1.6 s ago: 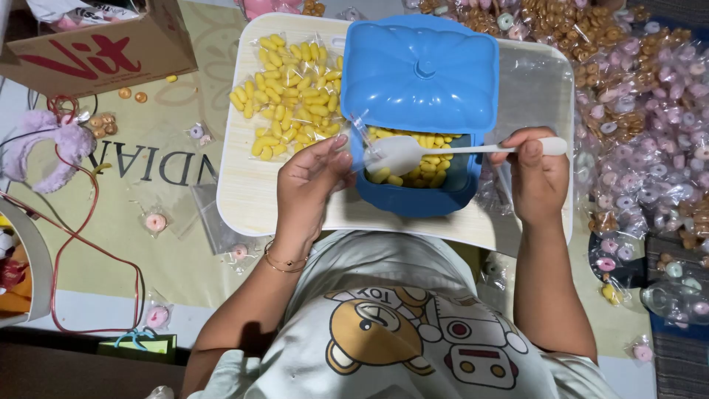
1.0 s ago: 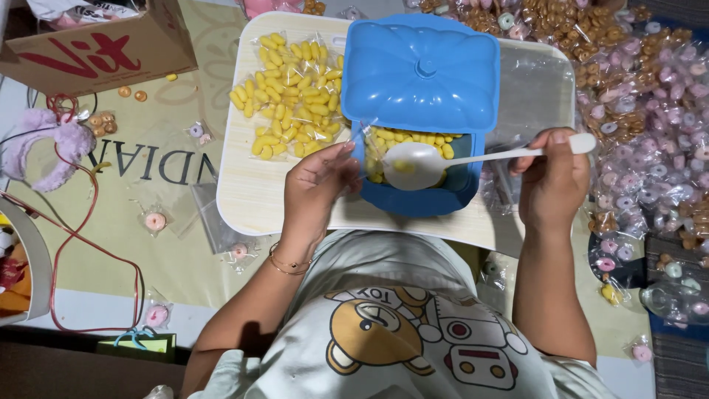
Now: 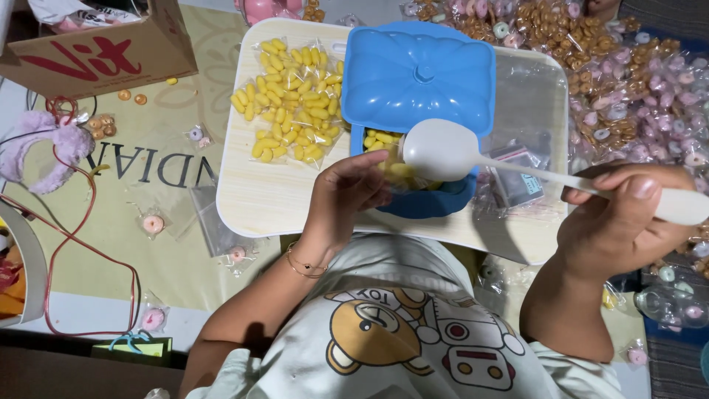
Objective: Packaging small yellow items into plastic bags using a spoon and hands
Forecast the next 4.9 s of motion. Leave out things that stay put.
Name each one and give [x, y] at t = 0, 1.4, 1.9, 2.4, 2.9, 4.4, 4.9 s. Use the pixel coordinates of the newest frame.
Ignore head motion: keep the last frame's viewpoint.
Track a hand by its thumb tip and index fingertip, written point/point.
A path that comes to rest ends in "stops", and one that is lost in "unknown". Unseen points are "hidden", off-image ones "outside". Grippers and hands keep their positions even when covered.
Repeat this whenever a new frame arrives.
white plastic spoon: [532, 172] [531, 170] [473, 169] [475, 161] [469, 162] [466, 160] [555, 153]
small clear plastic bag for yellow pieces: [397, 168] [380, 159] [370, 151] [371, 150] [370, 151] [363, 160] [385, 153]
left hand: [380, 177]/[384, 155] [359, 166]/[363, 150] [338, 159]/[341, 138] [344, 163]/[345, 142] [338, 152]/[348, 137] [340, 159]/[346, 145] [354, 164]/[358, 135]
right hand: [645, 179]/[616, 185] [668, 203]/[630, 189] [528, 178]/[511, 175] [542, 156]/[520, 157] [542, 153]/[517, 155] [543, 134]/[515, 148] [688, 151]/[642, 161]

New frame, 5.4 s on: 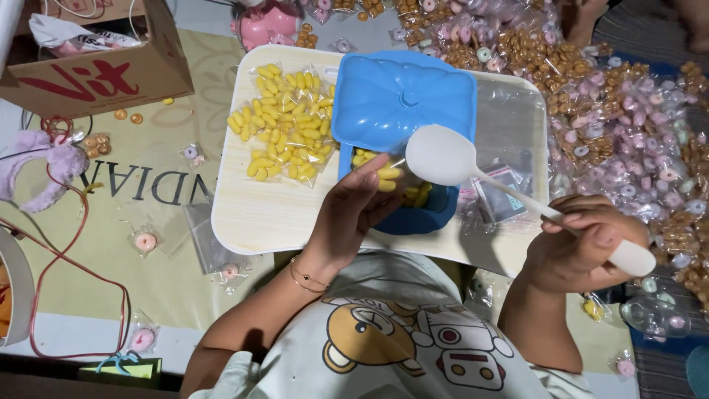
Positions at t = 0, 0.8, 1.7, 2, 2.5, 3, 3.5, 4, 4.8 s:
white plastic spoon: [515, 195] [494, 204] [455, 184] [447, 187] [453, 193] [447, 189] [446, 194] [446, 193] [450, 184]
small clear plastic bag for yellow pieces: [394, 173] [356, 175] [336, 162] [339, 159] [332, 158] [333, 159] [337, 163] stops
left hand: [373, 178]/[384, 157] [337, 182]/[341, 167] [316, 171]/[320, 151] [318, 164]/[317, 144] [306, 169]/[310, 157] [307, 168]/[312, 155] [310, 170]/[315, 156] [315, 170]/[320, 158] [314, 174]/[318, 162]
right hand: [605, 225]/[579, 222] [564, 216]/[545, 213] [494, 213]/[486, 206] [474, 218]/[468, 210] [500, 186]/[490, 201] [492, 176]/[484, 192] [491, 192]/[482, 204] [479, 197]/[476, 208] [483, 182]/[478, 196]

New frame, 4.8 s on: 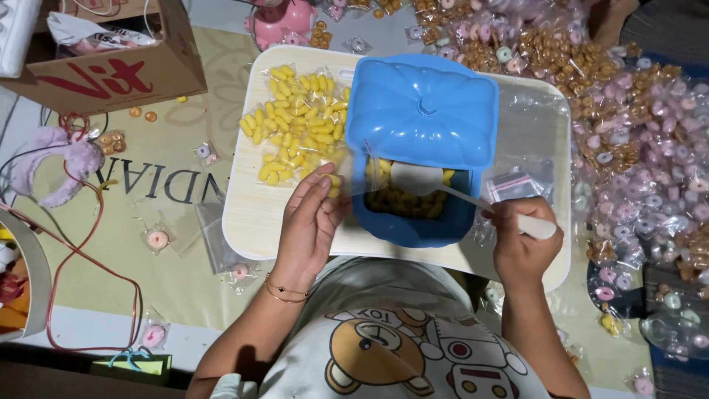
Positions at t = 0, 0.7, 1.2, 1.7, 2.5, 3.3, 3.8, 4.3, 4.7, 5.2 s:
white plastic spoon: [465, 197] [445, 192] [492, 203] [584, 173] [548, 194] [544, 198] [568, 206] [461, 207] [465, 201] [472, 193]
small clear plastic bag for yellow pieces: [352, 175] [357, 174] [374, 164] [407, 153] [403, 159] [408, 161] [366, 142] [363, 145] stops
left hand: [324, 183]/[329, 171] [330, 181]/[335, 167] [350, 174]/[351, 155] [389, 167]/[389, 151] [412, 169]/[415, 148] [418, 176]/[427, 145] [363, 156]/[359, 143] [350, 158]/[354, 140] [343, 157]/[353, 137] [349, 163]/[350, 143]
right hand: [501, 198]/[495, 211] [487, 190]/[476, 201] [555, 200]/[543, 212] outside/[692, 192] [622, 227]/[603, 218] [620, 227]/[605, 221] [667, 252]/[638, 236] [491, 235]/[484, 236] [506, 214]/[492, 221] [513, 193]/[504, 200]

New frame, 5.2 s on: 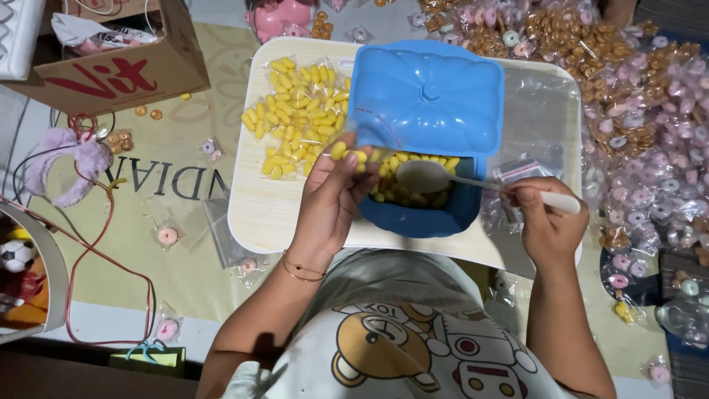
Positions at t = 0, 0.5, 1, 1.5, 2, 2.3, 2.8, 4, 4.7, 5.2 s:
white plastic spoon: [479, 184] [448, 182] [431, 176] [449, 169] [549, 182] [565, 162] [546, 194] [469, 179] [433, 200] [474, 194]
small clear plastic bag for yellow pieces: [366, 142] [354, 147] [355, 146] [356, 145] [376, 147] [406, 162] [399, 166] [368, 156] stops
left hand: [352, 157]/[353, 137] [345, 157]/[343, 144] [348, 158]/[346, 145] [348, 155]/[345, 145] [364, 165]/[361, 144] [401, 182]/[399, 153] [402, 178]/[400, 153] [341, 161]/[352, 143] stops
right hand: [521, 182]/[511, 190] [472, 163]/[472, 190] [444, 149]/[456, 182] [490, 145]/[477, 165] [647, 150]/[638, 153] outside/[676, 166] [651, 225]/[606, 216] [512, 190]/[496, 192] [453, 229]/[449, 220] [505, 218]/[502, 213]

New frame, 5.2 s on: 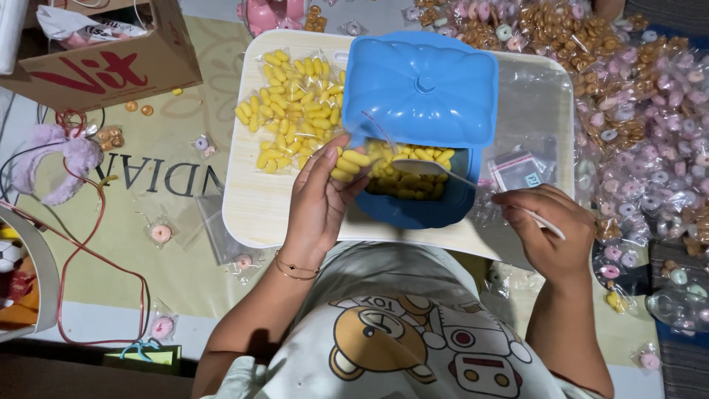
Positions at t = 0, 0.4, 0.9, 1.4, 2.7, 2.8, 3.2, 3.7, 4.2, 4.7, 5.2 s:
white plastic spoon: [471, 184] [446, 180] [446, 184] [457, 178] [487, 176] [485, 178] [490, 183] [445, 179] [438, 185] [447, 182] [476, 177]
small clear plastic bag for yellow pieces: [362, 151] [361, 152] [350, 149] [338, 146] [354, 154] stops
left hand: [333, 152]/[344, 138] [332, 154]/[345, 141] [316, 148]/[335, 135] [305, 151]/[322, 132] [321, 155]/[337, 139] [322, 154]/[339, 139] [321, 155]/[338, 138] [324, 157]/[340, 139] stops
right hand: [502, 207]/[499, 202] [459, 202]/[461, 197] [464, 203]/[463, 199] [491, 193]/[477, 193] [540, 175]/[528, 180] [535, 175]/[523, 183] [548, 171]/[536, 178] [460, 199]/[459, 193] [454, 206]/[449, 201] [460, 203]/[459, 199] [533, 162]/[514, 176]

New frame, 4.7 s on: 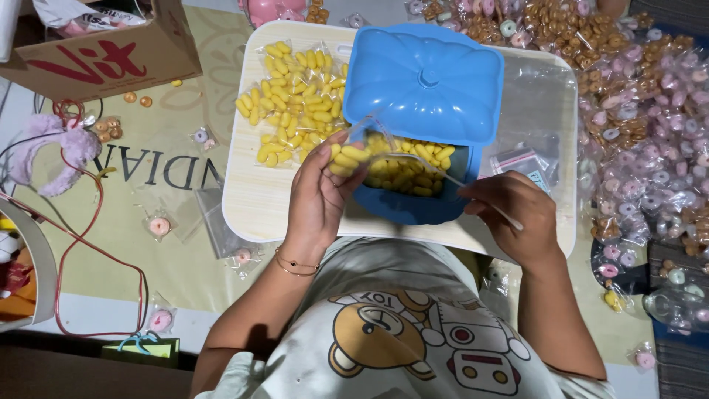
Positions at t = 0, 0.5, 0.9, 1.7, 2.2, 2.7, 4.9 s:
white plastic spoon: [449, 177] [478, 173] [523, 169] [479, 192] [460, 203] stops
small clear plastic bag for yellow pieces: [358, 151] [359, 148] [365, 145] [363, 133] [409, 134] [446, 175] [409, 176]
left hand: [328, 150]/[344, 132] [329, 150]/[344, 132] [341, 151]/[352, 132] [330, 140]/[355, 118] [400, 157]/[392, 122] [433, 194]/[428, 141] [381, 165]/[391, 159]
right hand: [462, 199]/[461, 195] [536, 159]/[516, 173] [601, 156]/[583, 167] [531, 202]/[523, 206] [548, 198]/[542, 181] [473, 185]/[478, 176] unknown

